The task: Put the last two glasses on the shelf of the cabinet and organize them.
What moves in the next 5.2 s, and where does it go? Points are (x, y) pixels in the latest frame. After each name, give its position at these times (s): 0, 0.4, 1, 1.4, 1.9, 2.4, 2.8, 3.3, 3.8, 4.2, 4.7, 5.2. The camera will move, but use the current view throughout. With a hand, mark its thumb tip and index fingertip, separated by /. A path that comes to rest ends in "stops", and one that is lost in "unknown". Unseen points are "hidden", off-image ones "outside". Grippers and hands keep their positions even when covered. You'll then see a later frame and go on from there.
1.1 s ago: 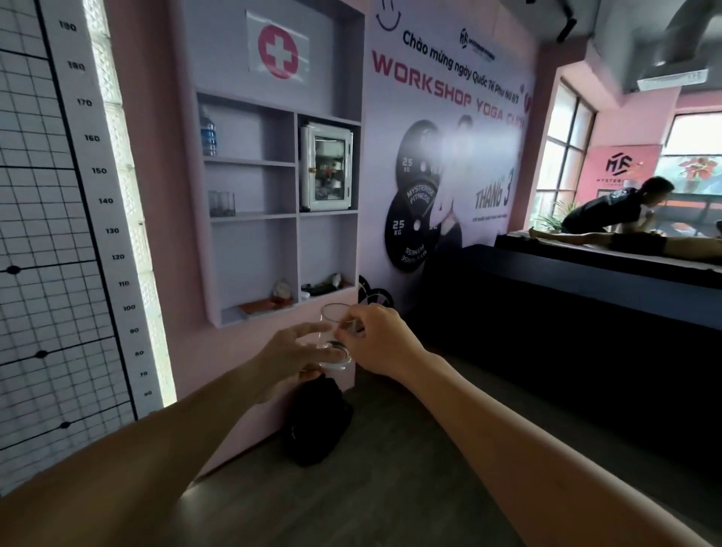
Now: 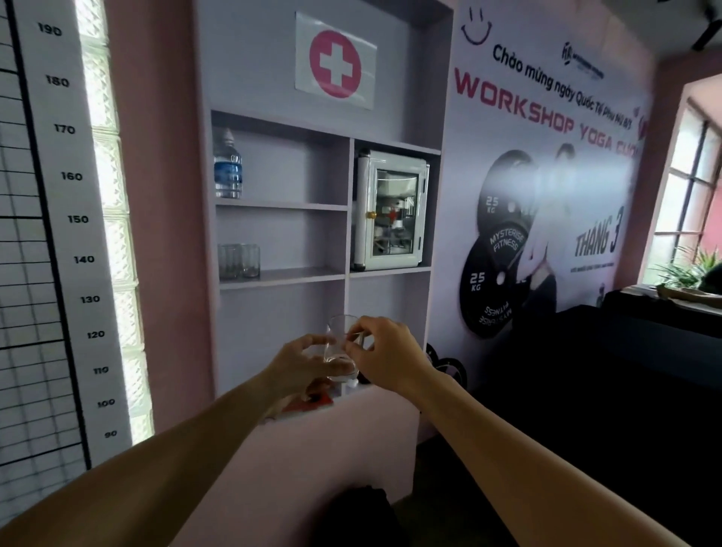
clear drinking glass: (342, 346) (335, 297) (317, 269) (297, 261) (285, 258) (281, 259) (272, 255) stops
clear drinking glass: (249, 262) (249, 262) (249, 262) (249, 262) (249, 262) (249, 262) (249, 262) (249, 262) (249, 264) (272, 263) (288, 256) (290, 253)
left hand: (355, 367)/(339, 341) (342, 308)/(330, 295) (328, 279)/(311, 269) (305, 268)/(288, 263) (293, 263)/(277, 264) (288, 258)/(270, 267) (274, 260)/(267, 263) (274, 264)/(266, 265) (261, 262)/(251, 256) (285, 262)/(272, 263) (289, 259)/(285, 261) (281, 259)/(277, 262)
right hand: (345, 338)/(346, 338) (336, 290)/(336, 292) (323, 263)/(322, 263) (303, 254)/(302, 255) (288, 252)/(287, 253) (282, 249)/(282, 242) (281, 254)/(276, 244) (280, 255)/(274, 251) (257, 251)/(253, 248) (281, 250)/(280, 249) (297, 250)/(293, 242) (291, 249)/(288, 241)

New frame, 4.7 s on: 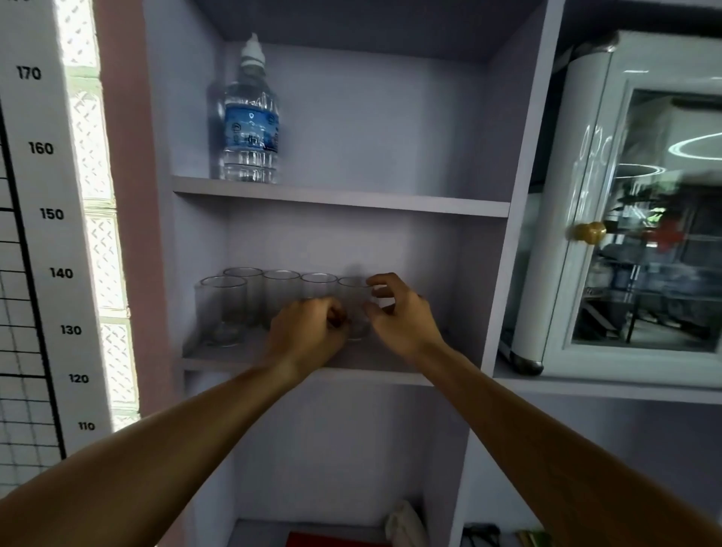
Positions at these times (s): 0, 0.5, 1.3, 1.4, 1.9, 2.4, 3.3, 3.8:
clear drinking glass: (223, 309) (223, 309) (238, 313) (265, 312) (379, 318) (393, 308) stops
left hand: (349, 318)/(345, 319) (330, 318)/(323, 322) (260, 321)/(237, 298) (287, 319)/(260, 297) (397, 334)/(372, 320) (397, 328)/(390, 313) (322, 325)/(316, 284) (319, 321)/(314, 278)
right hand: (369, 302)/(367, 281) (357, 299)/(354, 280) (260, 298)/(253, 297) (283, 297)/(276, 299) (394, 306)/(386, 305) (412, 322)/(403, 288) (351, 321)/(359, 275) (352, 317)/(360, 274)

